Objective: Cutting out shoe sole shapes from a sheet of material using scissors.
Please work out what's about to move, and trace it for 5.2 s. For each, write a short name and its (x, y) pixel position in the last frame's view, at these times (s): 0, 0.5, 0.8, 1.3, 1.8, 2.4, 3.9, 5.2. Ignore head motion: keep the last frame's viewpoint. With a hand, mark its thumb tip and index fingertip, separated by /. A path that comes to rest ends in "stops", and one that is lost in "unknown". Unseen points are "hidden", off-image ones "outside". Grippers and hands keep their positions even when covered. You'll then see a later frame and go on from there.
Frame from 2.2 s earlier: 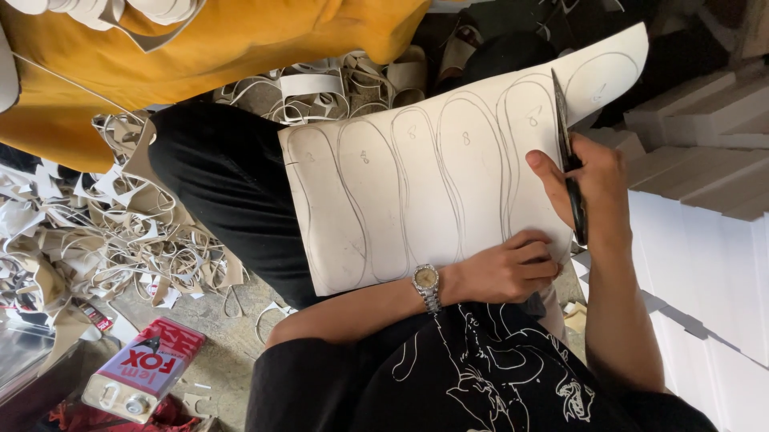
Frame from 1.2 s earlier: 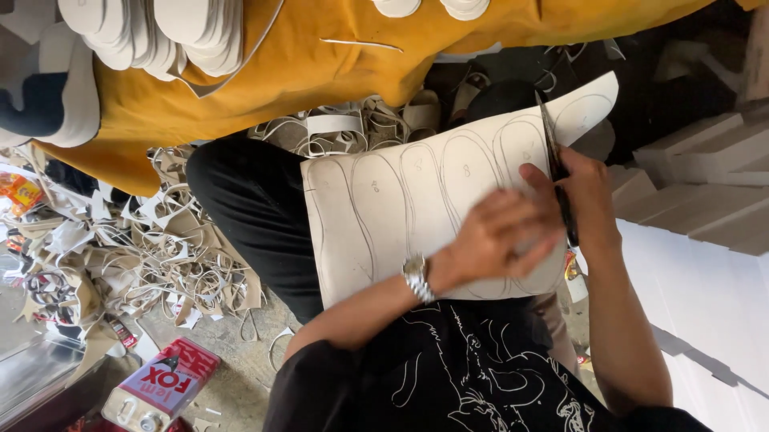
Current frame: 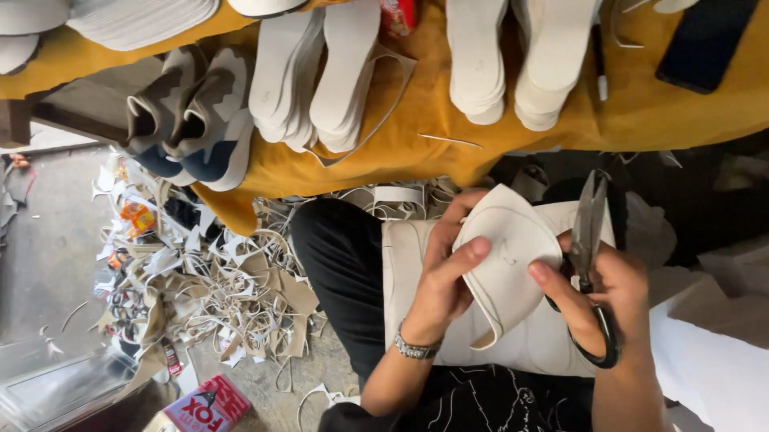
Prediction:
black-handled scissors: (585, 274) (517, 281) (497, 302) (496, 305) (497, 303) (501, 304) (516, 312) (532, 312)
white sole cutout: (507, 274) (442, 273) (425, 262) (421, 262) (424, 263) (430, 269) (446, 287) (452, 300)
left hand: (481, 242)/(497, 197) (451, 252)/(429, 281) (437, 250)/(419, 275) (435, 252)/(424, 266) (444, 258)/(433, 267) (453, 270)/(437, 282) (455, 281)/(430, 309) (460, 280)/(449, 297)
right hand: (538, 265)/(558, 270) (486, 293)/(498, 275) (469, 321)/(496, 308) (461, 321)/(486, 307) (460, 322)/(497, 307) (460, 325)/(505, 310) (471, 336)/(506, 303) (488, 338)/(522, 305)

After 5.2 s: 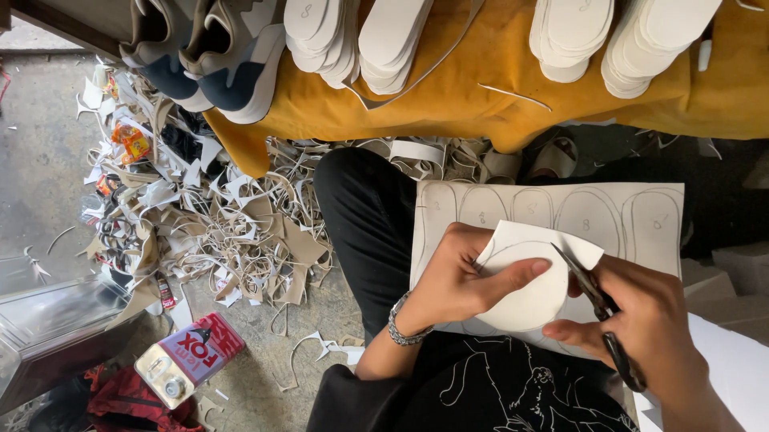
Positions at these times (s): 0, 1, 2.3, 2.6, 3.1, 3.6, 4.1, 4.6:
black-handled scissors: (598, 305) (622, 311) (638, 300) (647, 286) (607, 289) (610, 297) (589, 294) (596, 301)
white sole cutout: (526, 286) (539, 300) (532, 287) (504, 261) (498, 245) (474, 268) (478, 255) (456, 221)
left hand: (545, 266)/(523, 282) (571, 288)/(536, 296) (539, 277)/(510, 287) (422, 237)/(439, 255) (565, 246)/(568, 277) (558, 263)/(566, 289) (561, 255)/(570, 270) (533, 217)/(538, 233)
right hand: (546, 327)/(583, 295) (567, 336)/(615, 308) (582, 325)/(624, 294) (595, 305)/(616, 276) (563, 305)/(577, 276) (565, 320)/(585, 285) (566, 328)/(562, 277) (598, 330)/(564, 309)

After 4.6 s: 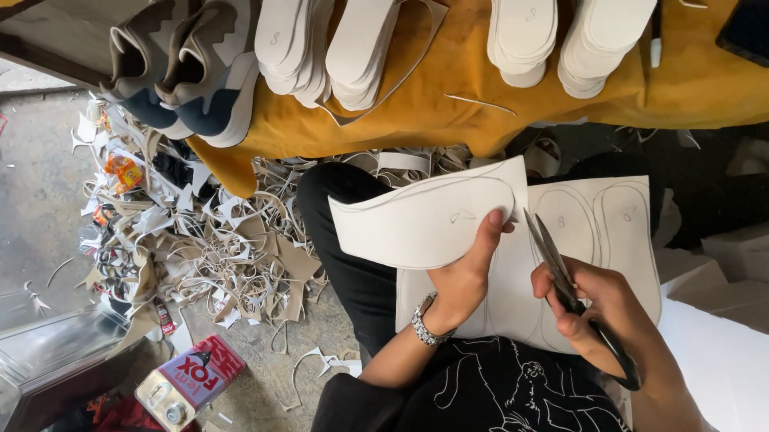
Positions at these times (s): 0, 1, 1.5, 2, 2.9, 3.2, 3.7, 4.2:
black-handled scissors: (567, 290) (565, 293) (565, 287) (574, 285) (583, 286) (589, 287) stops
white sole cutout: (427, 223) (426, 227) (443, 238) (450, 248) (437, 228) (439, 218) (434, 213) (445, 196)
left hand: (498, 213)/(506, 229) (506, 223)/(511, 252) (530, 238)/(532, 270) (508, 260)/(530, 253) (510, 268)/(526, 252) (515, 268)/(518, 254) (522, 272)/(511, 250) (522, 260)/(523, 239)
right hand: (566, 319)/(541, 301) (562, 323)/(545, 305) (562, 319)/(542, 298) (549, 318)/(551, 280) (554, 328)/(560, 281) (548, 328)/(566, 288) (544, 325)/(573, 289) (539, 315)/(569, 286)

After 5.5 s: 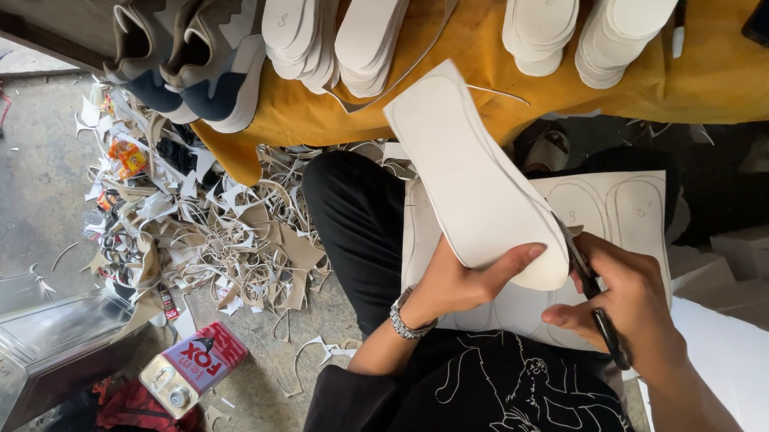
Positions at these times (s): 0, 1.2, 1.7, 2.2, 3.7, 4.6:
black-handled scissors: (589, 283) (586, 284) (572, 285) (570, 284) (565, 282) (567, 298)
white sole cutout: (475, 182) (489, 187) (475, 187) (476, 193) (501, 210) (517, 264)
left hand: (536, 249)/(533, 214) (534, 269)/(539, 229) (503, 229)/(462, 268) (505, 233)/(461, 268) (525, 249)/(494, 274) (535, 253)/(465, 288)
right hand: (545, 315)/(561, 265) (540, 310)/(584, 285) (527, 311)/(571, 280) (521, 312)/(569, 278) (531, 318)/(544, 269) (579, 292)/(551, 288)

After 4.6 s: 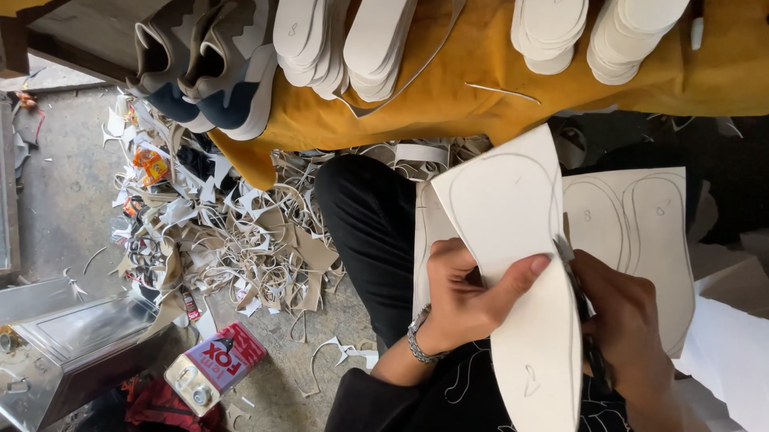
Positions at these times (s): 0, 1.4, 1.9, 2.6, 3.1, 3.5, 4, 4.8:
black-handled scissors: (580, 302) (581, 306) (578, 303) (572, 300) (582, 298) (586, 299) (556, 315) (577, 295)
white sole cutout: (525, 270) (532, 264) (535, 276) (521, 295) (528, 302) (532, 312) (495, 256) (491, 233)
left hand: (543, 259)/(473, 294) (552, 256)/(506, 281) (550, 244)/(493, 281) (538, 240)/(524, 246) (543, 239)/(522, 266) (549, 250)/(532, 269) (498, 216)/(489, 221) (499, 191)/(477, 218)
right hand: (592, 297)/(564, 292) (583, 304)/(580, 311) (585, 316)/(571, 294) (579, 321)/(567, 297) (538, 312)/(577, 293) (553, 301)/(583, 293) (553, 330)/(531, 294) (557, 309)/(554, 307)

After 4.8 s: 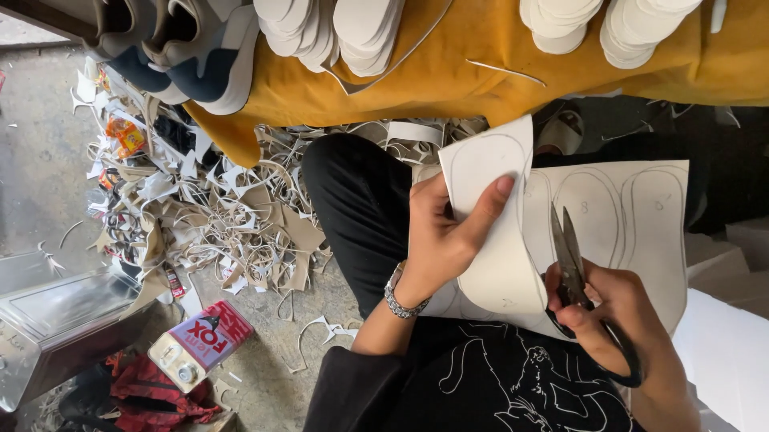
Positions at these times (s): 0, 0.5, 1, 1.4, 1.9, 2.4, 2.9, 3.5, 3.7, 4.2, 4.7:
black-handled scissors: (576, 290) (569, 303) (564, 290) (567, 286) (571, 288) (583, 292) (588, 297) (588, 292) (590, 294) (614, 288) (590, 288)
white sole cutout: (495, 228) (488, 242) (514, 254) (516, 252) (525, 258) (522, 264) (517, 268) (497, 287) (488, 291) (491, 277) (494, 258)
left hand: (507, 183)/(480, 210) (494, 204)/(485, 219) (526, 229)/(502, 251) (528, 230)/(510, 252) (539, 231)/(514, 260) (546, 247)/(522, 265) (545, 262)/(521, 275) (535, 280)/(544, 266) (528, 282)/(520, 274) (435, 245)/(474, 255) (564, 264)/(580, 289)
right hand: (555, 304)/(550, 300) (544, 329)/(548, 310) (537, 317)/(554, 291) (529, 307)/(567, 295) (532, 309)/(570, 292) (537, 315)/(571, 291) (540, 319)/(588, 297) (534, 320)/(586, 283) (533, 320)/(596, 297) (561, 306)/(598, 289) (549, 297)/(583, 287)

